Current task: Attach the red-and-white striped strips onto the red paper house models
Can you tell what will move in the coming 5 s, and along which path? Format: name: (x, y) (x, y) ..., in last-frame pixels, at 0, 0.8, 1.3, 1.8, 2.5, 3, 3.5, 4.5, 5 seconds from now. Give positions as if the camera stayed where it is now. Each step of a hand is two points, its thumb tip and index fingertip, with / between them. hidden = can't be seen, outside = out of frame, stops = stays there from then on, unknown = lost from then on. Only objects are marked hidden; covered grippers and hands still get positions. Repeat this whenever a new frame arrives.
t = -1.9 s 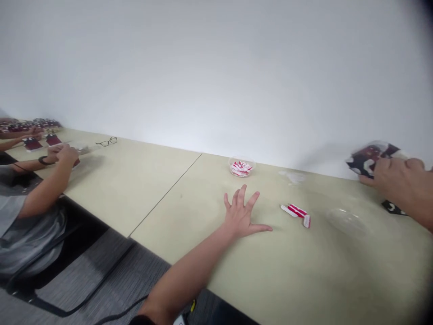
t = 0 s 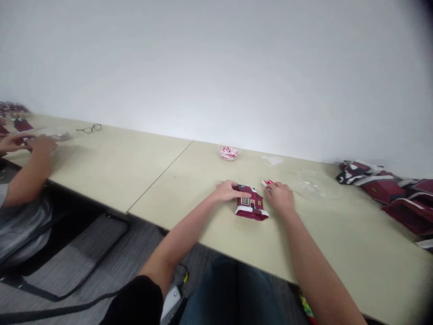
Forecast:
red paper house model: (250, 203) (248, 205) (249, 204) (249, 203) (253, 204) (255, 204) (253, 204) (243, 207) (229, 207)
red-and-white striped strip: (266, 183) (251, 182) (252, 185) (250, 186) (254, 185) (249, 194) (245, 194) (242, 198) hidden
left hand: (250, 195)/(241, 193) (250, 186)/(249, 184) (248, 186)/(250, 185) (248, 187)/(245, 186) (248, 187)/(248, 182) (246, 194)/(241, 194) (244, 194)/(239, 196) (229, 196)/(239, 198) (230, 214)/(229, 195)
right hand: (267, 188)/(267, 188) (249, 187)/(253, 180) (254, 188)/(253, 185) (258, 185)/(257, 185) (254, 187)/(250, 184) (252, 193)/(249, 192) (250, 194)/(247, 196) (261, 202)/(246, 202) (297, 226)/(294, 212)

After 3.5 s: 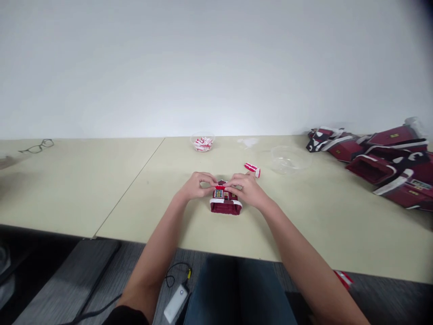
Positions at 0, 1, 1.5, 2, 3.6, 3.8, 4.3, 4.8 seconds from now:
red paper house model: (226, 199) (215, 205) (201, 208) (85, 178) (47, 171) (47, 171) hidden hidden
red paper house model: (323, 139) (323, 139) (323, 139) (323, 139) hidden (223, 172) (214, 173) (223, 185)
left hand: (219, 189)/(216, 190) (205, 193)/(216, 193) (208, 213)/(205, 193) (131, 181)/(111, 169) (226, 189)/(218, 166) (230, 195)/(220, 169) (214, 177)/(207, 165) (217, 172)/(215, 171)
right hand: (224, 187)/(223, 189) (237, 192)/(223, 195) (272, 210)/(268, 196) (377, 266)/(385, 241) unknown

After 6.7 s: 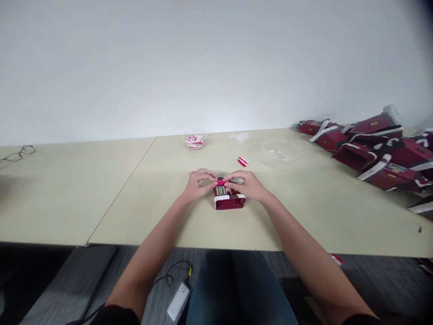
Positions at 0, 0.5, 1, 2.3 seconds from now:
left hand: (219, 183)/(216, 183) (219, 186)/(215, 186) (218, 186)/(217, 186) (208, 187)/(215, 189)
right hand: (226, 184)/(222, 182) (228, 183)/(225, 184) (230, 182)/(226, 185) (243, 184)/(229, 189)

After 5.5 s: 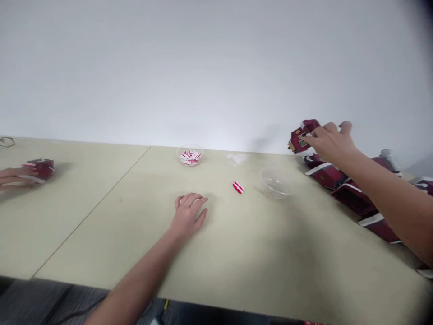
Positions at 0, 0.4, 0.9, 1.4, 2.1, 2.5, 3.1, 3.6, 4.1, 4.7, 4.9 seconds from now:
red paper house model: hidden (222, 200) (211, 213) (216, 219) (218, 227) (217, 229) (219, 232) (219, 235) (219, 236) (220, 239) (221, 240)
red-and-white striped strip: (237, 189) (237, 189) (237, 190) (220, 194) (213, 202) (214, 207) (214, 203) (211, 203) (215, 206) stops
left hand: (204, 209)/(206, 201) (221, 232)/(207, 193) (218, 232)/(211, 202) (204, 201)/(203, 193) (213, 215)/(212, 195) (211, 206)/(211, 204) (214, 211)/(212, 205) (211, 206)/(208, 202) (211, 208)/(212, 204) (200, 208)/(212, 208) (198, 207)/(210, 207)

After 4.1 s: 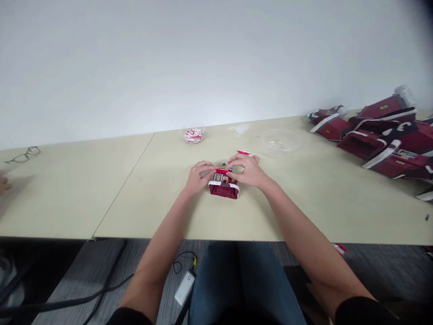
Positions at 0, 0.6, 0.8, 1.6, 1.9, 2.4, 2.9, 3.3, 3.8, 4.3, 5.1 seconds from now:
red paper house model: (224, 184) (224, 183) (224, 182) (117, 163) (57, 159) (57, 159) hidden hidden hidden hidden hidden
red paper house model: (396, 161) (396, 161) (396, 161) (430, 171) outside (275, 190) (220, 184) (194, 187) (187, 186) (187, 185) (182, 189)
red-and-white striped strip: (243, 153) (243, 153) (243, 153) (243, 153) (243, 153) (243, 153) (237, 154) (231, 156) (221, 172) stops
left hand: (216, 171)/(218, 169) (207, 174)/(218, 173) (205, 174)/(216, 173) (132, 172)/(125, 162) (169, 184)/(167, 170) (234, 199)/(229, 170) (232, 192)/(230, 181) (222, 183)/(224, 176) (212, 169)/(216, 168) (215, 172)/(218, 171) (215, 175)/(218, 172)

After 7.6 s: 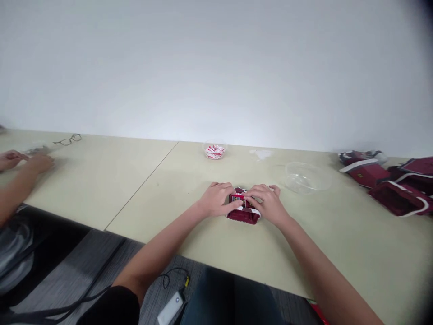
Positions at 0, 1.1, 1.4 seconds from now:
red paper house model: (244, 207) (67, 164) (67, 164)
left hand: (242, 203)/(234, 197) (173, 174)/(164, 164) (197, 180)/(193, 170)
right hand: (247, 195)/(244, 199) (236, 188)/(234, 181) (218, 162)/(215, 153)

